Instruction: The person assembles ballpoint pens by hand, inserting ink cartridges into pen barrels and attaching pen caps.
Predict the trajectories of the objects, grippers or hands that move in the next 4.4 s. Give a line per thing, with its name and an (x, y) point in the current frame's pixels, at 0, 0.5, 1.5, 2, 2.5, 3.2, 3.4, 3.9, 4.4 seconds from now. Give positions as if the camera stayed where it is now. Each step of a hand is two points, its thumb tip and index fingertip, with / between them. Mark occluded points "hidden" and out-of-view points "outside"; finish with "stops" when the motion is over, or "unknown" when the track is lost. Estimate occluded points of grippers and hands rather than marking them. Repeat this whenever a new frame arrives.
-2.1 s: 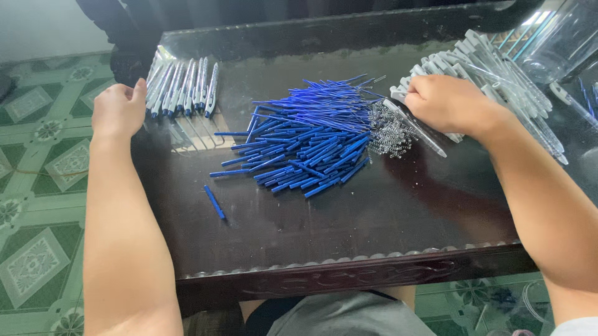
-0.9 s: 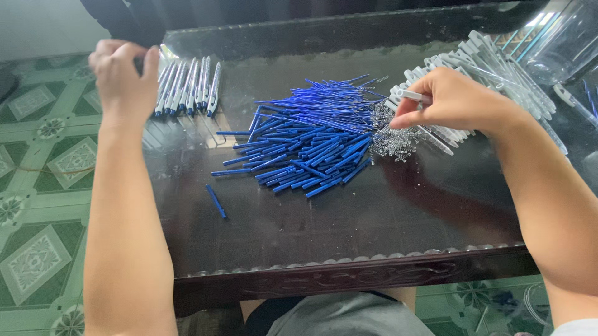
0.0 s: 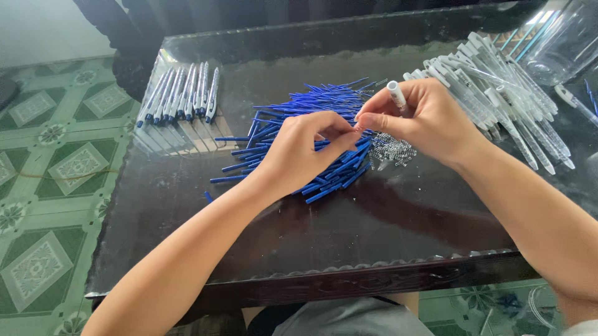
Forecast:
clear pen barrel with white clip: (398, 97) (377, 115) (383, 104) (374, 117) (393, 107) (397, 106) (396, 105) (396, 111) (444, 66)
thin blue ink cartridge: hidden hidden (296, 118) (329, 117) (369, 111) (371, 111) (369, 111) (359, 120) (367, 100)
blue plastic pen plunger: hidden hidden hidden hidden hidden hidden hidden (316, 129) (300, 121)
small metal spring: (358, 128) (344, 119) hidden hidden hidden hidden hidden hidden hidden
left hand: (360, 136)/(356, 141) (338, 125)/(329, 129) (286, 119)/(285, 118) (315, 112)/(308, 114) (305, 146)/(301, 143) (306, 119)/(298, 120) (306, 118)/(298, 119) (315, 132)/(324, 128) (310, 125)/(319, 119)
right hand: (357, 120)/(360, 126) (366, 121)/(346, 114) (363, 111)/(363, 121) (354, 124)/(351, 110) (383, 115)/(378, 127) (382, 117)/(371, 123) (380, 116)/(376, 130) (369, 132)/(357, 111) (404, 104)/(397, 54)

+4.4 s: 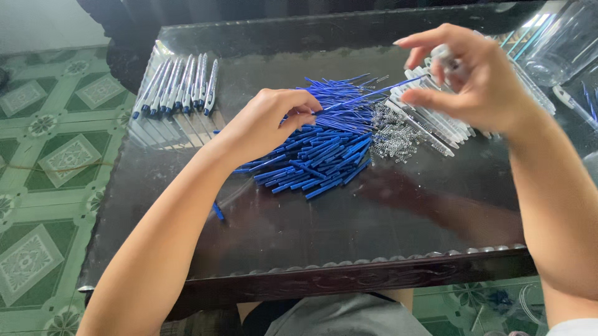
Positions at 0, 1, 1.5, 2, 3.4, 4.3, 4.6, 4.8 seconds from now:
clear pen barrel with white clip: (448, 62) (447, 69) (438, 86) (399, 96) (361, 127) (142, 83) stops
thin blue ink cartridge: (369, 94) (365, 92) (366, 100) (352, 102) hidden hidden hidden hidden
left hand: (312, 118)/(320, 113) (310, 113)/(320, 109) (312, 118)/(320, 114) (314, 110)/(326, 106) (342, 130)/(326, 137) (131, 90)/(125, 106) (139, 99)/(131, 101) (141, 97)/(137, 100)
right hand: (407, 99)/(402, 48) (428, 86)/(415, 85) (415, 101)/(392, 88) (396, 104)/(375, 76) (355, 133)/(344, 125) (394, 90)/(393, 52) (390, 91)/(389, 59) (394, 90)/(392, 60)

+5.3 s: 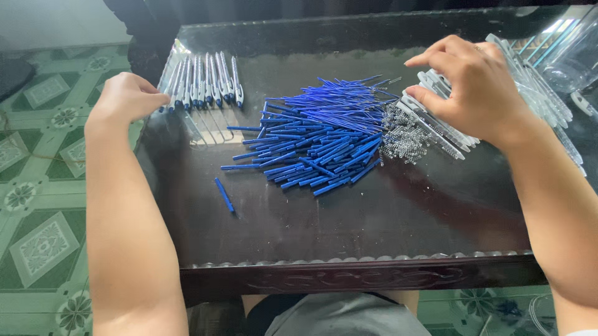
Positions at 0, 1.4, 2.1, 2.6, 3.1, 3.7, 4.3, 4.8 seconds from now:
clear pen barrel with white clip: hidden (415, 97) (416, 90) (413, 95) (380, 110) (377, 107) (374, 111) (372, 114)
small metal spring: hidden hidden hidden hidden (374, 135) (354, 105) (355, 107) (353, 111)
left hand: (165, 100)/(161, 100) (160, 63)/(148, 89) (403, 255)/(421, 224) (397, 209)/(396, 189) (372, 138)/(372, 132) (349, 102)/(345, 106) stops
right hand: (410, 92)/(410, 69) (406, 118)/(416, 117) (407, 111)/(428, 111) (404, 112)/(422, 117) (375, 129)/(376, 138) (378, 113)/(367, 125) (378, 117)/(357, 115) (375, 123)/(356, 116)

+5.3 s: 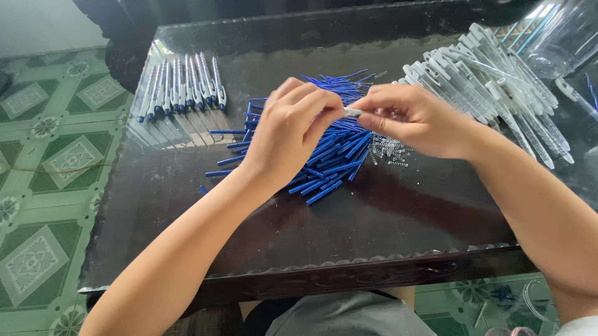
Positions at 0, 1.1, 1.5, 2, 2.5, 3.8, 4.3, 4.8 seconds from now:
clear pen barrel with white clip: (360, 113) (377, 96) (364, 115) (356, 114) (361, 105) (360, 111) (403, 73) (390, 82)
thin blue ink cartridge: hidden hidden (326, 114) (324, 114) (329, 111) (341, 125) (350, 85) (344, 90)
blue plastic pen plunger: hidden hidden hidden hidden hidden (308, 128) (287, 110) (286, 113)
left hand: (341, 108)/(338, 112) (274, 109)/(277, 103) (314, 122)/(309, 113) (302, 113)/(301, 113) (305, 116)/(308, 113) (333, 128)/(335, 128) (319, 103)/(318, 111) (321, 103)/(320, 110)
right hand: (361, 120)/(340, 117) (359, 114)/(366, 110) (349, 128)/(349, 116) (347, 121)/(350, 115) (349, 106)/(353, 106) (342, 130)/(345, 109) (413, 63)/(394, 86) (385, 90)/(372, 76)

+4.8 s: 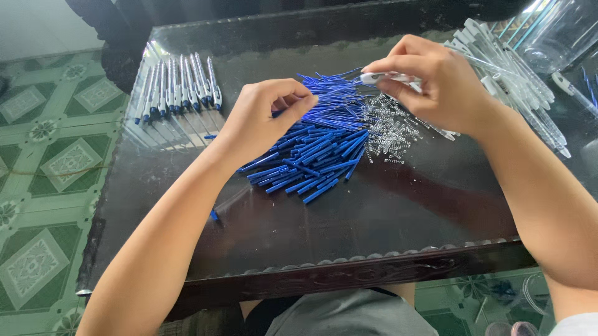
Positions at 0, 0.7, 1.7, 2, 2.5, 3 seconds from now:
clear pen barrel with white clip: (385, 78) (383, 83) (344, 118) (345, 107) (345, 111) (347, 113)
blue plastic pen plunger: (280, 111) (299, 97) (312, 107) (316, 110) (317, 113) hidden
left hand: (315, 101)/(314, 107) (316, 101)/(321, 94) (349, 143)/(354, 83) (317, 123)/(319, 105) (326, 116)/(302, 122) (328, 106)/(320, 149)
right hand: (380, 86)/(367, 73) (374, 92)/(362, 74) (343, 128)/(339, 117) (348, 111)/(345, 99) (353, 119)/(342, 101) (353, 119)/(344, 104)

